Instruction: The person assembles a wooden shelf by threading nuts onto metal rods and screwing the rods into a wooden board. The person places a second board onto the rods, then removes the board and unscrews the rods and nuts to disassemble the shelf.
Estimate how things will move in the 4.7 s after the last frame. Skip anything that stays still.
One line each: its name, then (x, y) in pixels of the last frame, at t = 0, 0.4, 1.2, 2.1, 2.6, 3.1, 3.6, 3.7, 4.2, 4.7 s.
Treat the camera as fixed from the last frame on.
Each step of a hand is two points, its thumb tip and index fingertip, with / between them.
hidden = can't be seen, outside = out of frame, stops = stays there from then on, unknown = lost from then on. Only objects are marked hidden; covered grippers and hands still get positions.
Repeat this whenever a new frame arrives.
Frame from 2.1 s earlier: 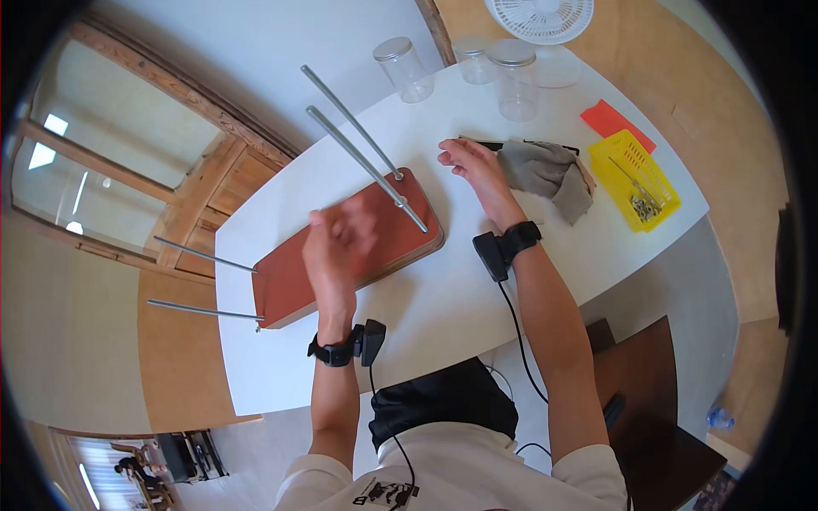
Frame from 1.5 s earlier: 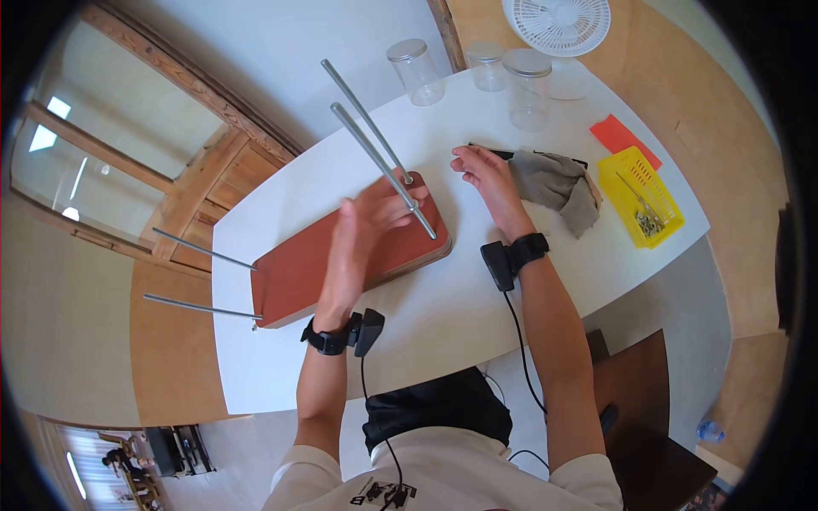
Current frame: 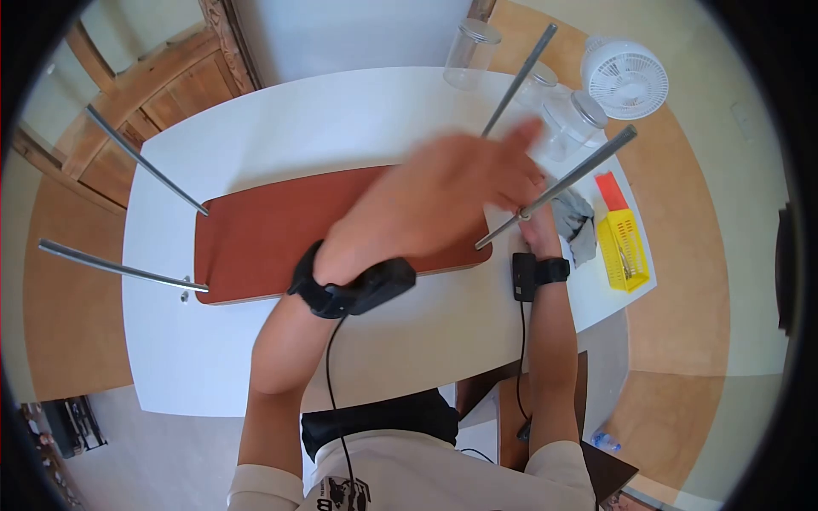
silver flange nut: (524, 213) (529, 212) (527, 212) (527, 220) (534, 218) (534, 227) (525, 230) (529, 231) (548, 235) (550, 248)
left hand: (501, 171)/(499, 196) (545, 155)/(552, 183) (444, 116)/(465, 77) (484, 174)/(514, 87) (472, 141)/(482, 134) (479, 189)/(501, 178) (513, 192)/(541, 158) (535, 164)/(550, 123) (560, 147)/(531, 205) (541, 190)/(536, 196)

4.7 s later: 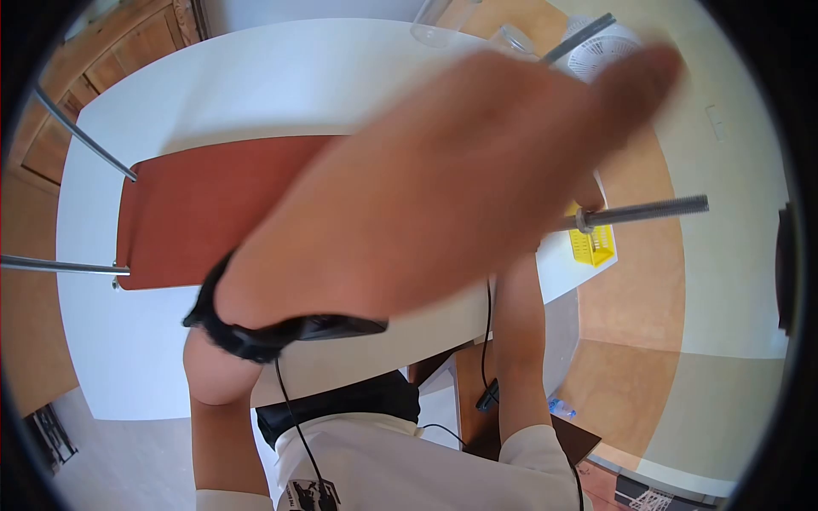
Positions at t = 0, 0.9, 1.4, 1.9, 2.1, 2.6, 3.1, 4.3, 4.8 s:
silver flange nut: (584, 220) (601, 214) (604, 213) (634, 245) (649, 264) (653, 253) hidden (617, 182) (623, 177)
left hand: (596, 147)/(558, 156) (491, 109)/(565, 36) (569, 146)/(604, 119) (659, 205)/(619, 168) (699, 160)/(609, 245) (675, 117)/(600, 188) (613, 233)/(600, 201) unknown
right hand: (485, 115)/(472, 107) (483, 124)/(470, 113) (484, 131)/(471, 119) (481, 131)/(473, 115) (489, 133)/(474, 120) (480, 126)/(470, 115) (502, 140)/(493, 127) (489, 124)/(474, 117) (488, 125)/(473, 116)

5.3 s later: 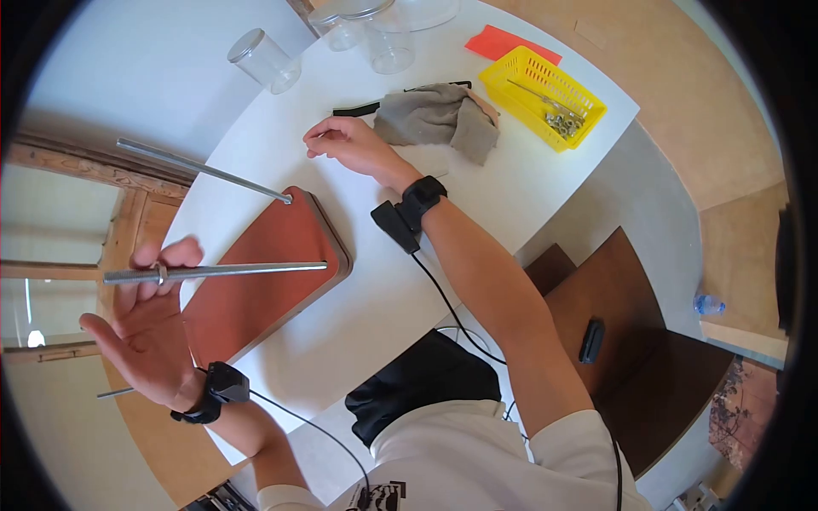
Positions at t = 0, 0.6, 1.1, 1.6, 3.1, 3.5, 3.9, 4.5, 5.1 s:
silver flange nut: (162, 273) (162, 251) (143, 210) hidden hidden hidden (183, 221) (162, 252) (133, 272)
left hand: (84, 301)/(142, 230) (98, 271)/(127, 216) (66, 278)/(101, 214) (62, 312)/(103, 223) (71, 308)/(94, 193) (61, 292)/(68, 250) (78, 285)/(98, 226) (72, 317)/(78, 260) (71, 334)/(88, 243)
right hand: (310, 139)/(306, 141) (309, 147)/(307, 146) (307, 149)/(305, 147) (307, 151)/(307, 149) (307, 146)/(307, 145) (308, 149)/(309, 148) (307, 149)/(306, 148) (306, 150)/(303, 150) (300, 154)/(301, 152)

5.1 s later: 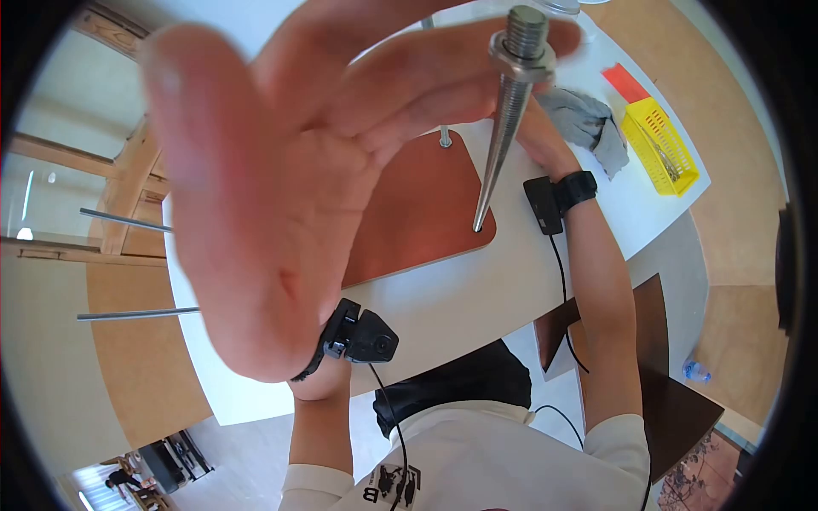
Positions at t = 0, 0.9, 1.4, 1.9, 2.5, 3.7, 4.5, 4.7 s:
silver flange nut: (521, 54) (512, 62) (503, 48) (522, 48) (549, 48) hidden hidden hidden
left hand: (94, 121)/outside (46, 137)/outside unknown

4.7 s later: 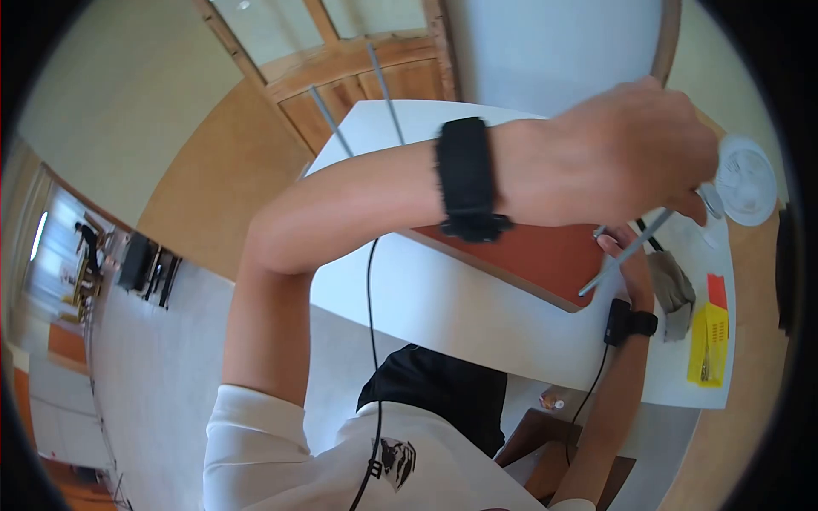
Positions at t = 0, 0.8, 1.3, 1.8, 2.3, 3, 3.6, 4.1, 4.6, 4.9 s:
silver flange nut: (598, 235) (598, 235) (598, 235) (598, 235) (598, 235) (598, 235) (600, 217) stops
left hand: (692, 215)/(670, 174) (721, 178)/(703, 138) (375, 223)/(365, 234) (346, 204)/(349, 203) (349, 198)/(352, 196) (574, 245)/(580, 237) (575, 262)/(583, 237) (569, 286)/(578, 253) stops
right hand: (602, 236)/(600, 223) (597, 222)/(600, 218) (599, 221)/(602, 221) (600, 220)/(598, 215) (598, 219)/(599, 214) (606, 222)/(612, 205) (613, 219)/(624, 200) (602, 225)/(618, 197) (619, 226)/(632, 199) (605, 220)/(618, 194)

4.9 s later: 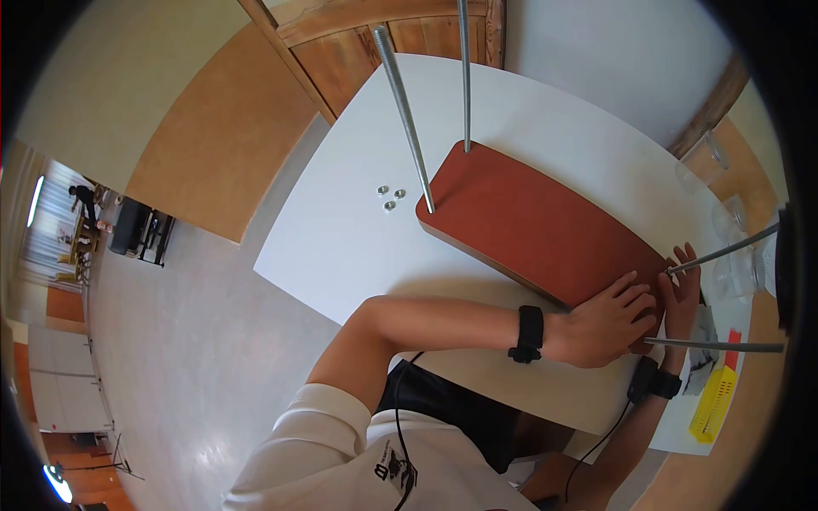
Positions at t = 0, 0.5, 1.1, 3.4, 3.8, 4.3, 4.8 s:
silver flange nut: (671, 270) (670, 271) hidden hidden (678, 267) (652, 224) (675, 255)
left hand: (627, 351)/(646, 323) (629, 349)/(646, 323) (615, 339)/(625, 320) unknown

